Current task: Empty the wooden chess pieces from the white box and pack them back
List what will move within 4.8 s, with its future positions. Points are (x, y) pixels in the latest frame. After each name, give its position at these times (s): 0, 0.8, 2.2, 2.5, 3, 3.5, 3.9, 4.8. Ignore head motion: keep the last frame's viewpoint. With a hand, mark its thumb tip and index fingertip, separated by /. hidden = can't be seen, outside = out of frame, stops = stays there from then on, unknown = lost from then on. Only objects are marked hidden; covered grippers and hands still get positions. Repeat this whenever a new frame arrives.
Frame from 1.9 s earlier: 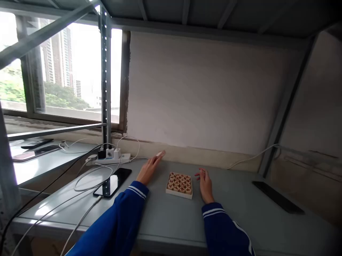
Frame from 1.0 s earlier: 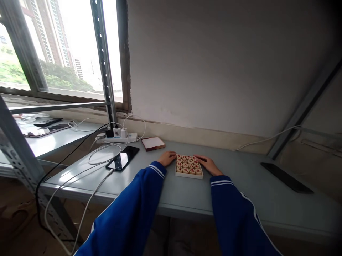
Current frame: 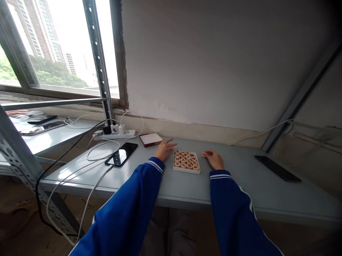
left hand: (173, 148)/(177, 143) (174, 145)/(171, 151) (175, 152)/(175, 151) stops
right hand: (204, 153)/(204, 153) (195, 156)/(196, 155) (202, 159)/(206, 158) (198, 158)/(197, 158) (202, 162)/(203, 161) (197, 155)/(195, 150) (232, 160)/(226, 153) (220, 158)/(217, 157)

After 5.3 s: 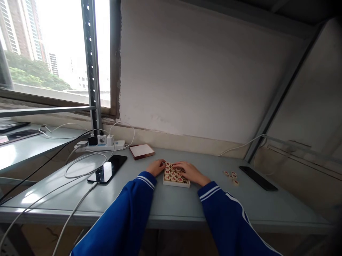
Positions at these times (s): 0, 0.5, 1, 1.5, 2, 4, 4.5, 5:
round wooden chess piece: hidden (183, 170) (202, 173) (206, 173) (222, 178) hidden hidden hidden
round wooden chess piece: hidden hidden hidden hidden hidden (188, 170) (217, 178) hidden
right hand: (181, 173)/(175, 168) (181, 172)/(178, 169) (201, 171)/(197, 168) (206, 173)/(205, 171) (221, 178)/(219, 179) (189, 174)/(186, 169) (218, 179)/(215, 178) unknown

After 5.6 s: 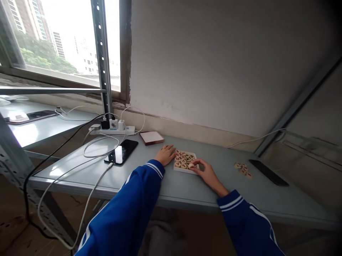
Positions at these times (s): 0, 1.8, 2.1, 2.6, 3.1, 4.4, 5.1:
round wooden chess piece: hidden hidden (183, 153) (197, 150) (231, 162) hidden hidden
left hand: (177, 153)/(177, 149) (175, 152)/(175, 151) (176, 152)/(175, 151) (176, 148)/(179, 140) (176, 149)/(179, 143) (177, 151)/(177, 151) (176, 151)/(176, 151)

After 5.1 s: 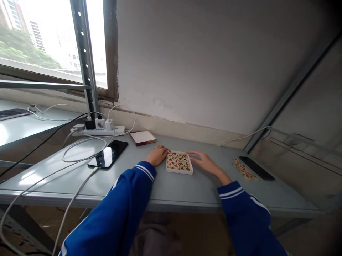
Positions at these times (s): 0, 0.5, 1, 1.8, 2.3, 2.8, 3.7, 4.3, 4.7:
round wooden chess piece: hidden (175, 162) (215, 164) (228, 166) (228, 166) (228, 166) hidden hidden hidden
round wooden chess piece: hidden hidden hidden (177, 167) (206, 161) hidden hidden hidden hidden
right hand: (193, 159)/(187, 155) (181, 163)/(173, 160) (219, 164)/(216, 164) (177, 169)/(175, 166) (204, 161)/(202, 159) (189, 156)/(183, 150) (220, 161)/(217, 161) (177, 162)/(170, 158) (174, 159)/(170, 155)

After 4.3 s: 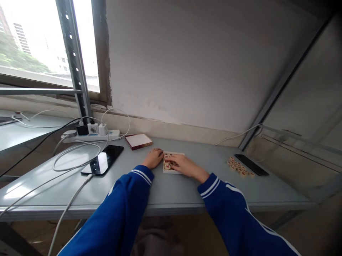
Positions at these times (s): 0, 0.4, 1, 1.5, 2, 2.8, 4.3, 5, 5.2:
round wooden chess piece: hidden hidden hidden (167, 157) (208, 162) hidden hidden hidden hidden
round wooden chess piece: hidden hidden hidden hidden hidden hidden (183, 157) (199, 160) hidden
left hand: (165, 153)/(165, 154) (165, 154)/(165, 154) (167, 151)/(170, 145) (165, 151)/(167, 147) (166, 154)/(166, 151) stops

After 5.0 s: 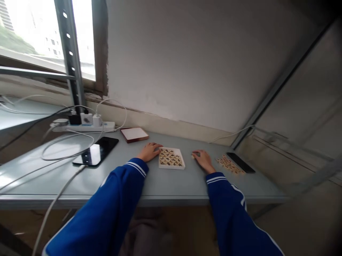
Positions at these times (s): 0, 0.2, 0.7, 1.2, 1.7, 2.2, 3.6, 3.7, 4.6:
round wooden chess piece: hidden hidden hidden (178, 155) (199, 161) (216, 160) hidden hidden hidden
right hand: (193, 153)/(193, 152) (190, 154)/(188, 149) (203, 154)/(200, 151) (178, 156)/(177, 156) (198, 158)/(198, 158) (215, 161)/(215, 162) (218, 164)/(216, 162) (219, 163)/(218, 162) (175, 169)/(175, 168)

